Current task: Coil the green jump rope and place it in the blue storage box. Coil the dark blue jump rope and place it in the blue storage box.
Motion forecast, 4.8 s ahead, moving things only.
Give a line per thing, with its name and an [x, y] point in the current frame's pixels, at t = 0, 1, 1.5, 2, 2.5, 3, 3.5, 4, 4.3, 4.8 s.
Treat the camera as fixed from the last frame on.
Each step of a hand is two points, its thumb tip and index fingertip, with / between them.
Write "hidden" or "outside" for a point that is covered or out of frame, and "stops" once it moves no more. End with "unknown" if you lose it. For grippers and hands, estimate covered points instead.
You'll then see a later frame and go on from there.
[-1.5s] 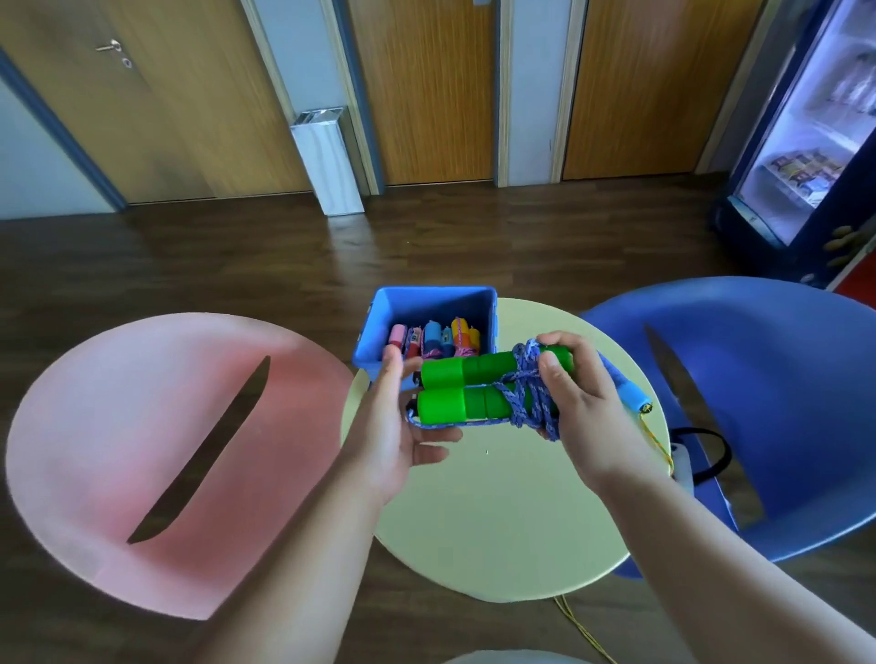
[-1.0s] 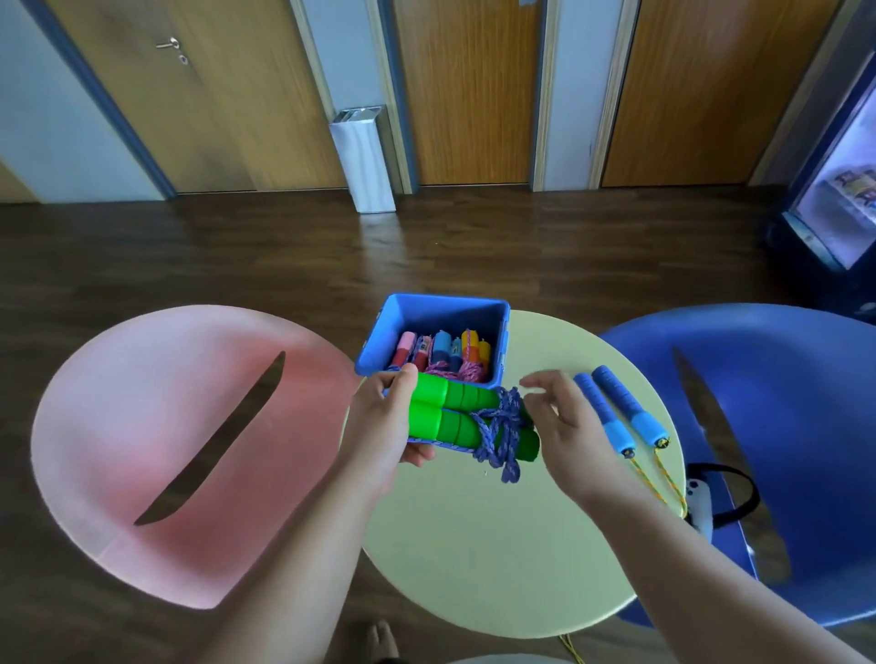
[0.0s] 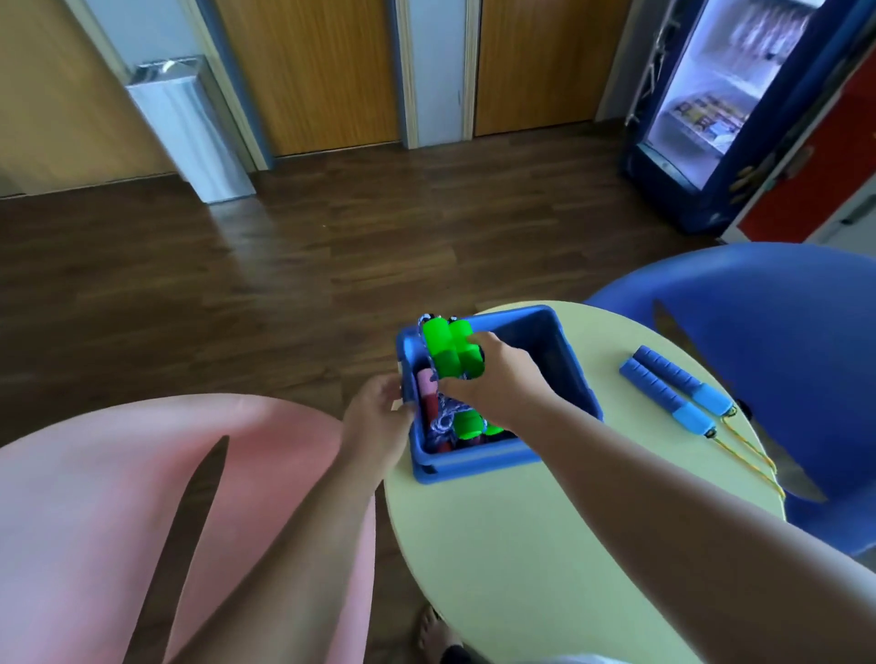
green-handled jump rope: [457, 376] [449, 401] stops
dark blue jump rope with yellow cord: [679, 392] [679, 392] [679, 392] [662, 394] [666, 402] [694, 423] [602, 471] [566, 535] [660, 572] [705, 549]
left hand: [417, 405]/[417, 381] [410, 410]/[406, 385] [638, 433]/[638, 407] [711, 414]/[681, 390] [733, 433]/[727, 408] [754, 477]/[763, 471] [695, 660]/[649, 585] outside outside outside
right hand: [439, 382]/[468, 347] [461, 411]/[460, 390] [697, 390]/[691, 380] [730, 390]/[708, 376] [729, 426]/[719, 410] [786, 472]/[786, 450] [715, 634]/[723, 592] outside outside/[847, 538] outside

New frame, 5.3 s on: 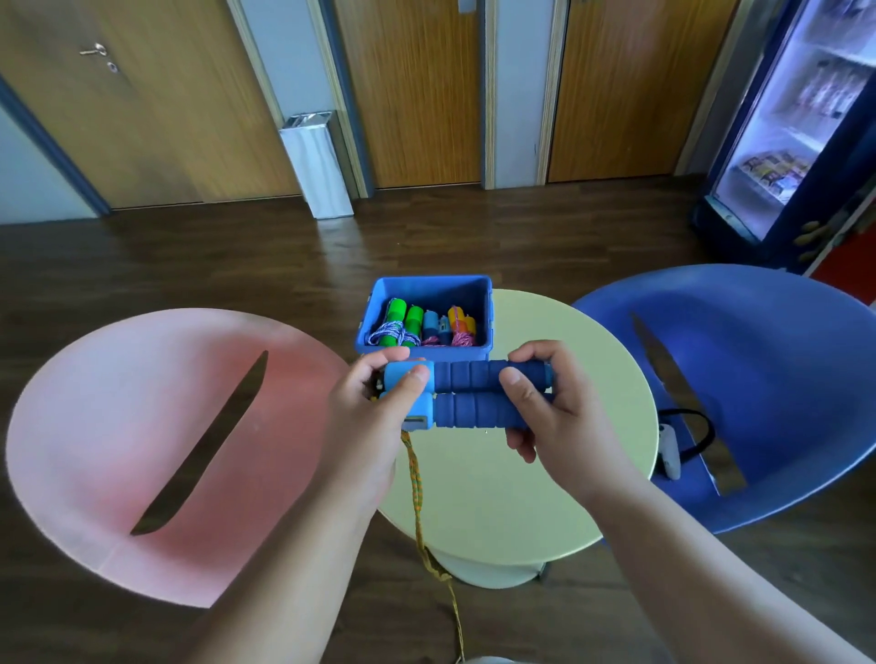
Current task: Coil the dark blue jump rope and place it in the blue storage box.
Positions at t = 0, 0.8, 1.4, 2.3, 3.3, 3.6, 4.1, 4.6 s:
dark blue jump rope with yellow cord: [467, 394] [456, 403] [453, 403] [421, 353] [449, 373] [424, 446] [438, 431] [483, 378]
left hand: [424, 365]/[412, 351] [399, 360]/[409, 372] [403, 372]/[408, 376] [422, 398]/[430, 417] [496, 493]/[483, 513] [437, 352]/[409, 360] [499, 323]/[474, 329] [467, 364]/[469, 362]
right hand: [510, 372]/[514, 366] [512, 378]/[503, 378] [506, 380]/[508, 390] [446, 366]/[468, 346] [479, 383]/[497, 372] [453, 418]/[484, 421] [481, 391]/[464, 367] [523, 379]/[536, 351]

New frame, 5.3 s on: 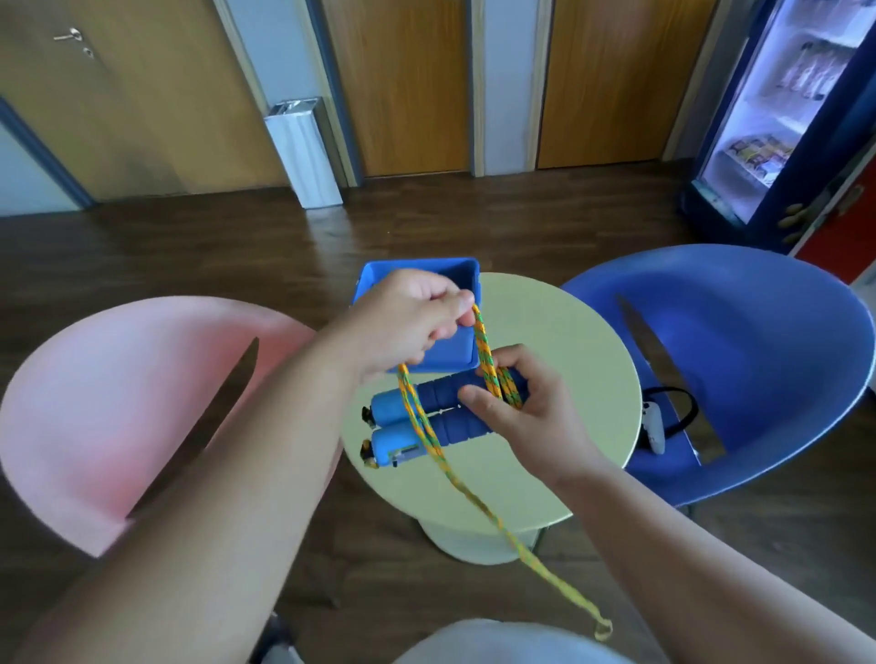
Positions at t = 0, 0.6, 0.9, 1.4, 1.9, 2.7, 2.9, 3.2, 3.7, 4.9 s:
dark blue jump rope with yellow cord: [446, 411] [468, 413] [502, 388] [507, 308] [504, 324] [371, 343] [383, 338] [417, 342] [453, 340] [436, 298]
left hand: [461, 294]/[461, 324] [473, 314]/[447, 323] [456, 308]/[466, 322] [553, 380]/[574, 402] [500, 294]/[491, 318] [412, 283]/[392, 287] [405, 286]/[398, 295] [410, 294]/[404, 311] [415, 293]/[439, 303] [443, 345]/[445, 365]
right hand: [464, 390]/[482, 380] [491, 386]/[487, 377] [529, 362]/[529, 354] [549, 297]/[548, 285] [503, 313]/[508, 304] [400, 332]/[387, 317] [410, 329]/[403, 314] [440, 340]/[431, 324] [476, 339]/[466, 322] [464, 282]/[460, 275]

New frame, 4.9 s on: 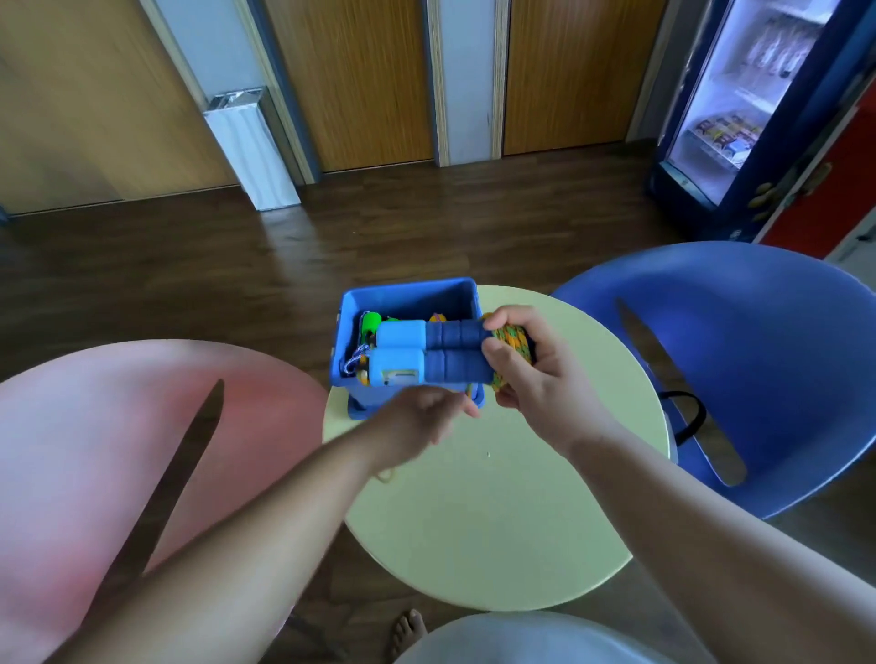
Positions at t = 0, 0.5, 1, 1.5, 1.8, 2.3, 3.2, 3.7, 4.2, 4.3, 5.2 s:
dark blue jump rope with yellow cord: [450, 353] [455, 405] [448, 406] [457, 404] [460, 335] [495, 369] [469, 345] [425, 344] [451, 333] [446, 338] [452, 344]
left hand: [459, 403]/[463, 425] [450, 343]/[449, 376] [473, 323]/[447, 360] [426, 298]/[432, 299] [445, 389]/[457, 409] [452, 339]/[464, 372] [350, 354]/[360, 360] [489, 431]/[511, 454] [356, 338]/[384, 346] [355, 297]/[395, 319] [404, 316]/[410, 326]
right hand: [491, 341]/[488, 334] [464, 393]/[468, 381] [472, 388]/[459, 372] [490, 381]/[481, 371] [503, 320]/[497, 314] [475, 373]/[482, 348] [499, 342]/[500, 320] [453, 332]/[452, 319] [478, 320]/[478, 298] [468, 330]/[473, 290] [481, 339]/[477, 309]

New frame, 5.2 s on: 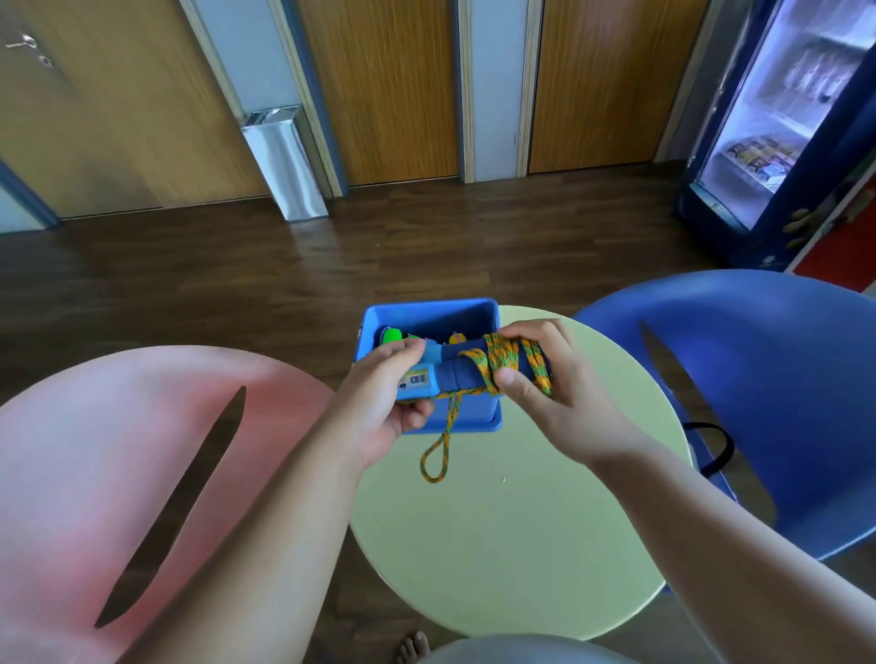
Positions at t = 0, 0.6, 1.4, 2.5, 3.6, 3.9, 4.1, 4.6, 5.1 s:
dark blue jump rope with yellow cord: [472, 370] [473, 384] [462, 383] [423, 387] [443, 398] [445, 399] [456, 394] [494, 393] [484, 407]
left hand: [426, 339]/[431, 349] [400, 337]/[416, 346] [391, 358]/[406, 362] [347, 344]/[361, 365] [387, 357]/[403, 374] [377, 348]/[391, 362] [388, 346]/[396, 349] [435, 397]/[446, 367] [438, 382]/[434, 388]
right hand: [502, 368]/[499, 336] [516, 340]/[514, 353] [410, 443]/[426, 440] [535, 381]/[526, 383] [509, 413]/[511, 416] [524, 395]/[509, 380] [553, 382]/[520, 377] [558, 382]/[546, 356] [575, 381]/[570, 391]

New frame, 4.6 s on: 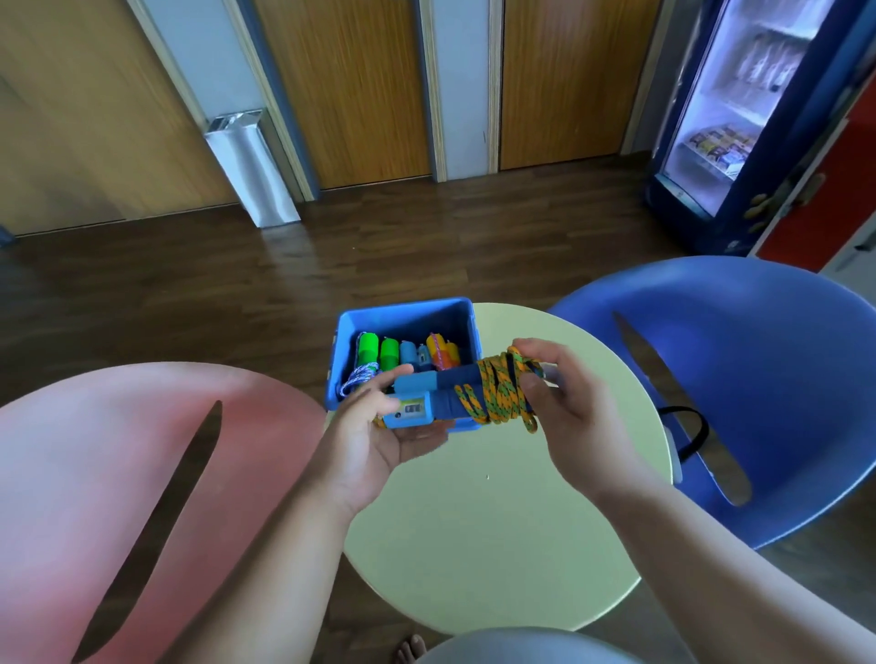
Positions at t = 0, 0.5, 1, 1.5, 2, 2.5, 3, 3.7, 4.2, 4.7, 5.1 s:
dark blue jump rope with yellow cord: [468, 393] [460, 408] [465, 421] [482, 441] [473, 413] [493, 420] [496, 431] [441, 368] [419, 355] [421, 362] [399, 329]
left hand: [409, 402]/[420, 370] [413, 386]/[408, 392] [431, 396]/[415, 397] [466, 409]/[448, 406] [435, 386]/[423, 389] [447, 383]/[449, 393] [446, 394]/[449, 416] [400, 326]/[406, 335] [382, 322]/[391, 333] [395, 329]/[399, 333] [369, 281]/[379, 293]
right hand: [530, 378]/[517, 353] [547, 376]/[543, 386] [564, 395]/[553, 403] [512, 420]/[512, 412] [545, 347]/[538, 355] [515, 383]/[535, 392] [528, 393]/[525, 389] [442, 390]/[446, 365] [408, 389]/[436, 328] [430, 386]/[448, 340] [403, 356]/[401, 317]

